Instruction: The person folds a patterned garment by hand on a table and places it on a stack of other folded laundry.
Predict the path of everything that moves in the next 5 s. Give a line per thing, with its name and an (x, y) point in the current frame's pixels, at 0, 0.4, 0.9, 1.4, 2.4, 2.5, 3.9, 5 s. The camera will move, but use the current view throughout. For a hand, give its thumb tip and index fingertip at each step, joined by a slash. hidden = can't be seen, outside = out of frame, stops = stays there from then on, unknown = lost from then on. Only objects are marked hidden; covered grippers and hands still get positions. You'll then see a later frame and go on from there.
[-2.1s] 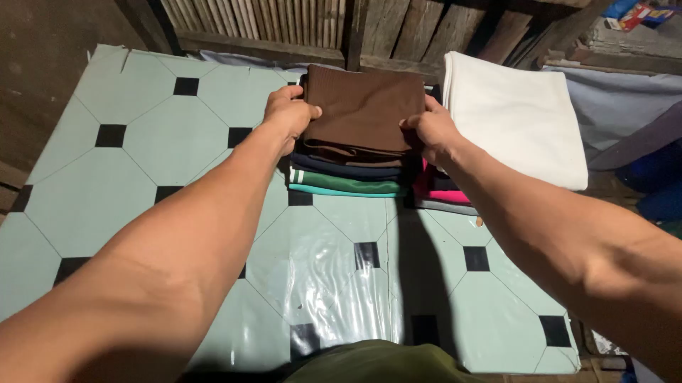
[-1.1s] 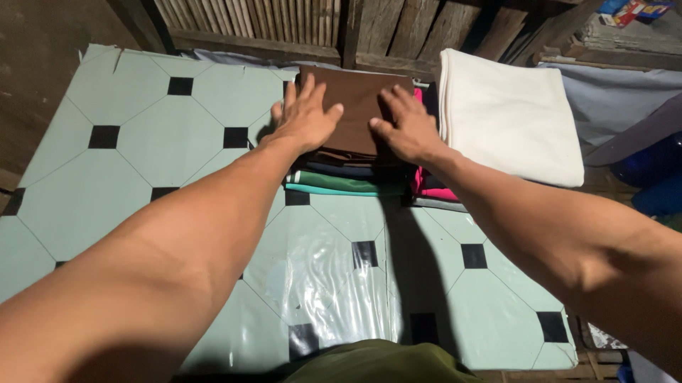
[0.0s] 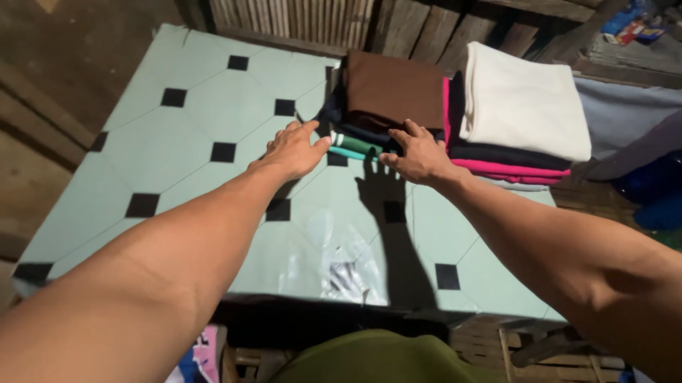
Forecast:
left hand: (327, 140)/(314, 123) (273, 191)/(258, 163) (201, 254)/(180, 223) (151, 344)/(119, 320) outside outside outside outside
right hand: (382, 158)/(394, 130) (340, 187)/(344, 156) (278, 225)/(284, 179) (214, 319)/(211, 259) outside/(59, 349) outside/(35, 371) outside outside

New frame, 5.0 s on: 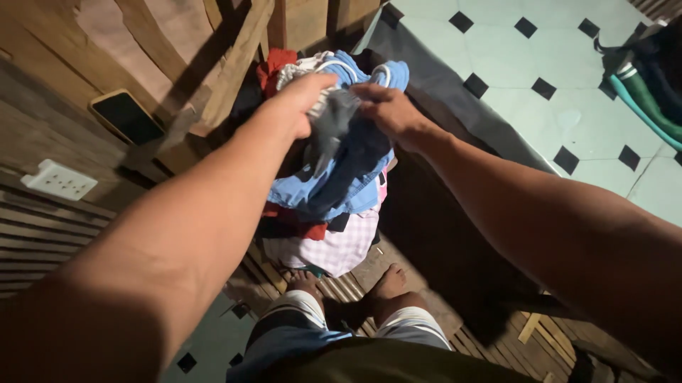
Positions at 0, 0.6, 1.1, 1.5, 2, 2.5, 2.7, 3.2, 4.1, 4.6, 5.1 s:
blue drawstring shorts: (346, 160) (388, 157) (467, 139) (567, 118) (573, 135) (544, 153) (537, 152) (539, 126) stops
white and gray patterned shorts: (325, 117) (365, 121) (460, 89) (569, 70) (624, 69) (633, 73) (660, 77) outside outside outside outside
left hand: (336, 71)/(342, 84) (376, 98)/(369, 75) (482, 48)/(484, 18) (604, 22)/outside outside outside outside outside outside outside outside
right hand: (360, 108)/(350, 88) (407, 95)/(401, 98) (542, 49)/(531, 32) outside outside outside outside outside outside outside outside

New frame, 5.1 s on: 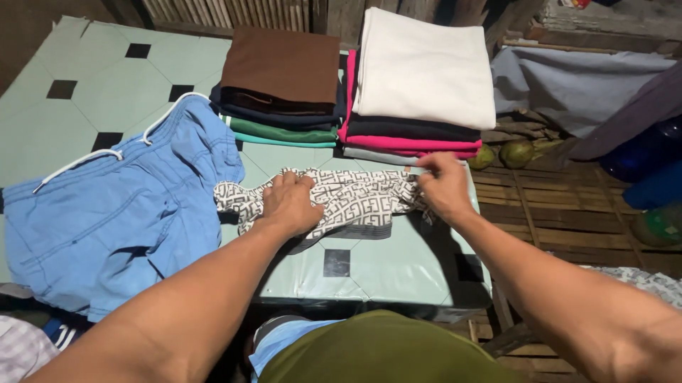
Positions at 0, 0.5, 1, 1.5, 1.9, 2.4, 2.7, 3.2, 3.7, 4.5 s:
white and gray patterned shorts: (336, 202) (341, 205) (344, 206) (341, 210) (336, 208) (333, 204) (330, 188) (319, 208) (302, 216) (304, 218)
left hand: (320, 210)/(310, 185) (326, 210)/(310, 192) (334, 216)/(319, 187) (317, 191)/(320, 183) (312, 163)/(306, 157) (303, 155)/(295, 157) (281, 116)/(285, 120) (294, 183)/(293, 177) (257, 186)/(255, 199) (308, 149)/(316, 161)
right hand: (425, 174)/(420, 163) (389, 209)/(390, 199) (395, 209)/(394, 207) (400, 207)/(402, 198) (392, 209)/(402, 209) (406, 192)/(416, 198) (413, 158)/(419, 168) (365, 223)/(372, 200) (372, 197)/(376, 202) (326, 199)/(332, 182)

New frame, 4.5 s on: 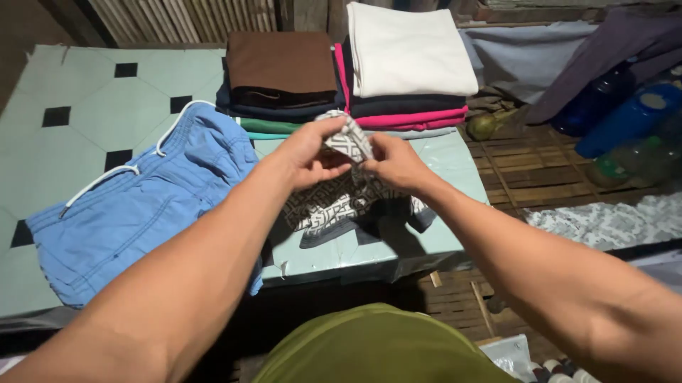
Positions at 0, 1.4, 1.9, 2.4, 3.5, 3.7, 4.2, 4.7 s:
white and gray patterned shorts: (341, 186) (339, 138) (338, 187) (337, 194) (338, 193) (336, 196) (338, 198) (347, 197)
left hand: (340, 119)/(347, 130) (274, 135)/(286, 131) (282, 224)/(262, 201) (242, 205)/(223, 204) (266, 181)/(255, 184) (261, 186)/(247, 186) (260, 214)/(245, 192) (338, 245)/(329, 239)
right hand: (360, 165)/(361, 151) (440, 137)/(431, 133) (399, 211)/(387, 189) (399, 199)/(414, 204) (423, 199)/(437, 202) (421, 200)/(436, 204) (426, 199)/(432, 207) (414, 219)/(431, 227)

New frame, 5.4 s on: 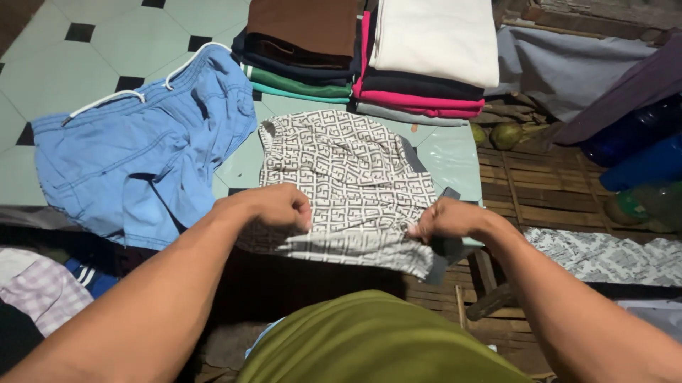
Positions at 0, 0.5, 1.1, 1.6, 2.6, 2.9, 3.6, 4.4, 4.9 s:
blue drawstring shorts: (149, 151) (149, 151) (149, 151) (149, 151) (142, 134) (127, 148) stops
white and gray patterned shorts: (346, 191) (326, 185) (317, 187) (320, 186) (310, 174) (317, 175) (306, 159) (297, 150) (300, 159)
left hand: (307, 222)/(304, 219) (284, 201)/(278, 180) (255, 157)/(251, 128) (251, 145)/(244, 141) (213, 117)/(207, 103) (228, 104)/(207, 104) (227, 100)/(215, 99) (251, 118)/(246, 91) (254, 135)/(240, 105)
right hand: (412, 234)/(424, 241) (376, 191)/(394, 202) (392, 151)/(402, 167) (385, 131)/(386, 153) (342, 117)/(354, 120) (364, 102)/(363, 116) (366, 104)/(392, 111) (348, 119)/(355, 112) (351, 140)/(362, 125)

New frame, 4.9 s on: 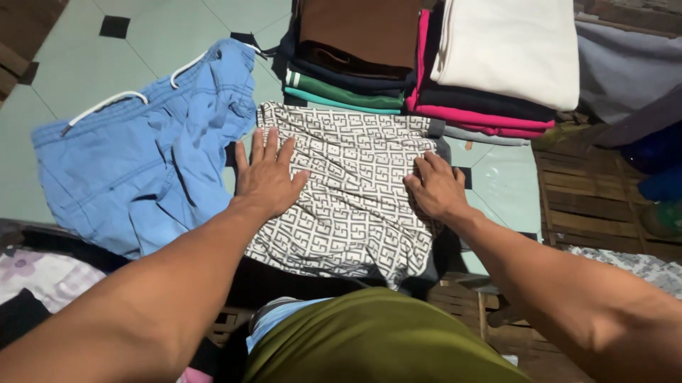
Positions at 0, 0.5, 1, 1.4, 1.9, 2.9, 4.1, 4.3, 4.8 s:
white and gray patterned shorts: (343, 191) (343, 191) (350, 203) (341, 213) (334, 218) (341, 214) (333, 186) stops
left hand: (305, 173)/(288, 136) (342, 237)/(321, 165) (338, 241)/(333, 180) (315, 239)/(319, 236) (318, 249)/(313, 247) (300, 248)/(300, 173) (265, 134)/(263, 103) (262, 131)/(263, 100) (255, 138)/(262, 109)
right hand: (409, 177)/(420, 158) (395, 239)/(411, 178) (425, 213)/(443, 211) (424, 244)/(439, 254) (424, 271)/(421, 259) (428, 222)/(450, 200) (399, 160)/(418, 136) (401, 147)/(412, 129) (371, 131)/(385, 118)

